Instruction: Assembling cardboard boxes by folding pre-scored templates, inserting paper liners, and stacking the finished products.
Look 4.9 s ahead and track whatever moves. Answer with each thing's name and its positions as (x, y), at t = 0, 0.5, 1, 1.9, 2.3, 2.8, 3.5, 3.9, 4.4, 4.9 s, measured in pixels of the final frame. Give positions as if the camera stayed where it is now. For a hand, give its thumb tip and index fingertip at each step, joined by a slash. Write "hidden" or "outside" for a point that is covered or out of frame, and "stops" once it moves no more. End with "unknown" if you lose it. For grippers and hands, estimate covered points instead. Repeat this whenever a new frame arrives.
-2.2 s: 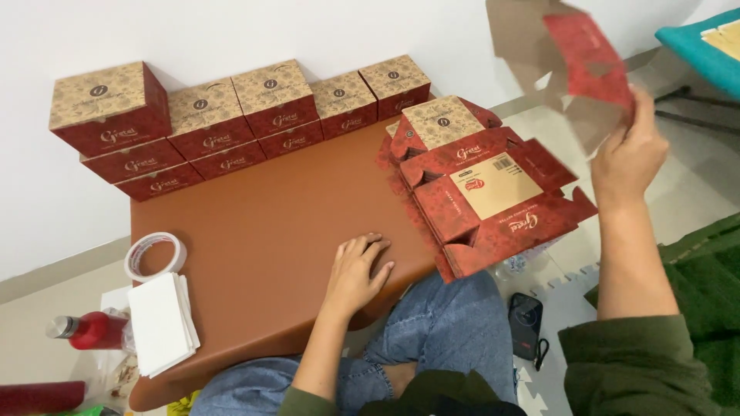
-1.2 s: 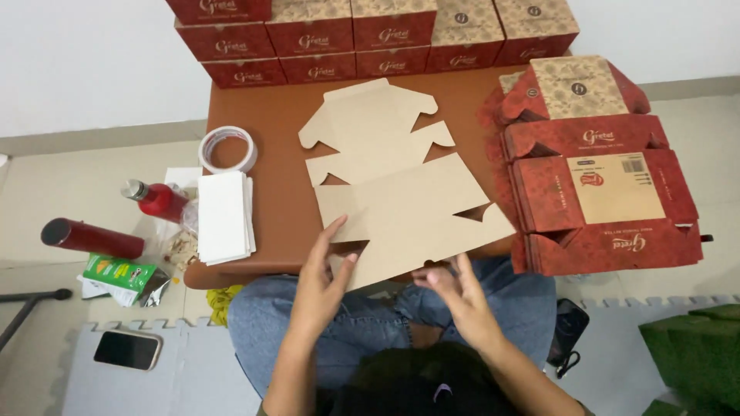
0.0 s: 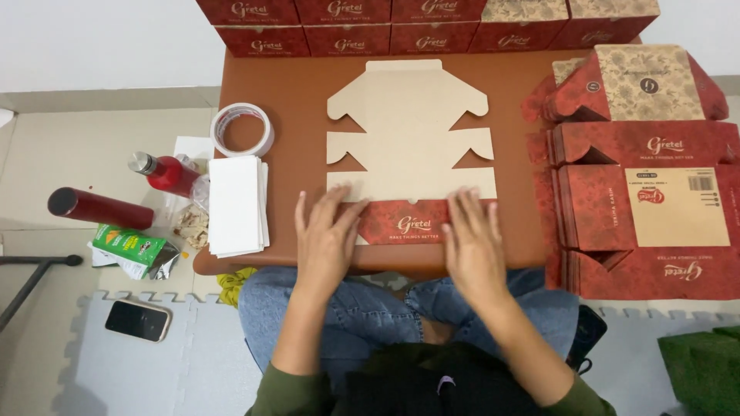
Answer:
red and tan cardboard box template: (409, 164) (408, 163) (412, 160) (423, 212) (417, 183) (415, 180) (416, 180) (410, 163) (417, 160) (409, 163)
left hand: (359, 221)/(364, 202) (348, 219)/(363, 201) (351, 217)/(366, 201) (339, 286)/(367, 258) (356, 198)/(339, 184) (350, 194)/(336, 172) (407, 226)/(368, 170) (359, 161)/(363, 135) (410, 150)/(397, 117) (425, 182)/(419, 142)
right hand: (444, 225)/(449, 196) (385, 250)/(399, 205) (381, 247)/(399, 203) (514, 284)/(492, 258) (482, 203)/(516, 170) (376, 201)/(385, 165) (470, 184)/(474, 154) (453, 207)/(458, 188) (416, 227)/(446, 194) (426, 181)/(454, 146)

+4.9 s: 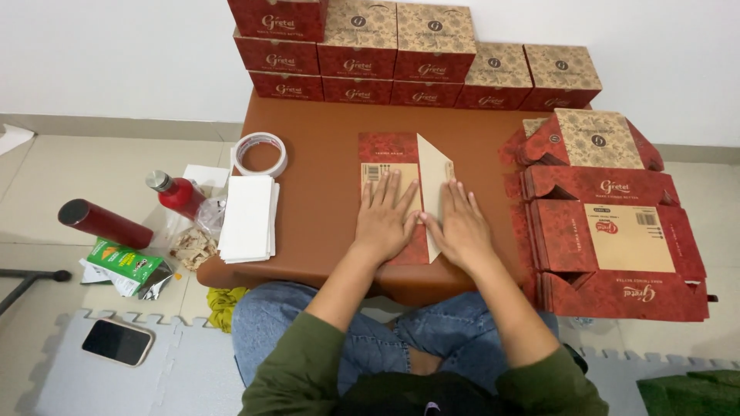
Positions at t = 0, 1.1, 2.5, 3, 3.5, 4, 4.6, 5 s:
red and tan cardboard box template: (407, 199) (410, 195) (394, 207) (388, 203) (394, 206) (393, 203) (421, 205) (407, 161)
left hand: (420, 215)/(416, 182) (411, 218)/(400, 187) (392, 264)/(390, 217) (389, 248)/(384, 212) (391, 248)/(383, 208) (391, 242)/(376, 201) (400, 263)/(396, 238) (410, 238)/(420, 214)
right hand: (421, 214)/(445, 187) (449, 226)/(458, 212) (388, 163)/(391, 138) (394, 234)/(412, 194) (405, 187)/(417, 159) (392, 226)/(420, 190) (482, 188)/(485, 182) (454, 126)/(485, 93)

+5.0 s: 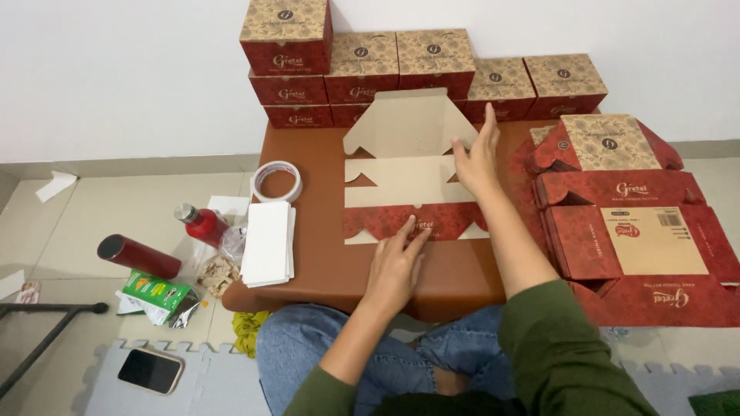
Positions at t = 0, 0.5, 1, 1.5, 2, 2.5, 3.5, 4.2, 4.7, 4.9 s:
red and tan cardboard box template: (412, 179) (414, 188) (420, 204) (420, 198) (415, 201) (417, 202) (407, 205) stops
left hand: (420, 257)/(428, 232) (372, 236)/(376, 201) (399, 304)/(410, 277) (436, 281)/(420, 265) (427, 276)/(415, 267) (429, 277)/(415, 268) (431, 273)/(420, 227) (433, 272)/(426, 241) stops
right hand: (457, 141)/(486, 106) (469, 225)/(457, 207) (468, 287)/(456, 289) (452, 311)/(439, 285) (438, 280)/(434, 252) (444, 303)/(438, 275) (449, 277)/(441, 250) (441, 222)/(429, 199) (447, 240)/(432, 217) (439, 212)/(435, 195)

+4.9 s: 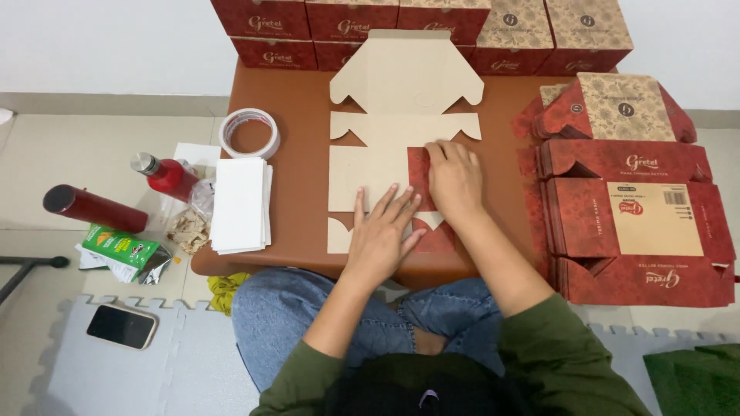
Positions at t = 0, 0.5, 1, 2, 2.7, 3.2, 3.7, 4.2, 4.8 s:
left hand: (425, 231)/(419, 198) (425, 231)/(419, 198) (425, 231)/(419, 197) (379, 217)/(329, 188) (423, 269)/(406, 222) (415, 234)/(376, 188) (385, 246)/(353, 207) (421, 247)/(394, 194) (403, 175)/(390, 146)
right hand: (434, 164)/(431, 145) (436, 163)/(433, 131) (425, 151)/(428, 126) (425, 224)/(428, 186) (415, 229)/(426, 191) (410, 238)/(430, 190) (409, 237)/(430, 191) (412, 238)/(423, 188) (411, 234)/(410, 201)

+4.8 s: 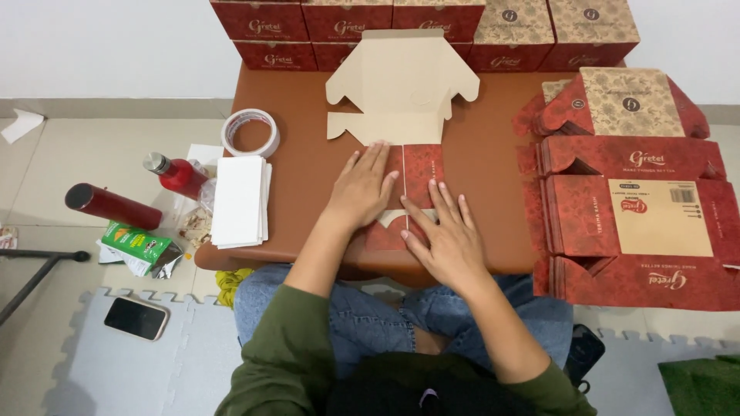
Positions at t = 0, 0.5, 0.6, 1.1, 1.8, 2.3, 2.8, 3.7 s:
red and tan cardboard box template: (402, 148) (401, 146) (401, 147) (402, 145) (403, 182) stops
left hand: (397, 176)/(386, 147) (387, 174)/(371, 136) (386, 175)/(373, 134) (388, 153)/(380, 119) (382, 154)/(360, 143) (379, 157)/(355, 129) (377, 156)/(365, 132) (377, 115)/(366, 90)
right hand: (404, 235)/(404, 201) (403, 235)/(402, 201) (403, 235)/(401, 200) (403, 233)/(401, 199) (447, 219)/(435, 201) (429, 156)/(442, 127) (425, 126)/(421, 102) (426, 115)/(424, 89)

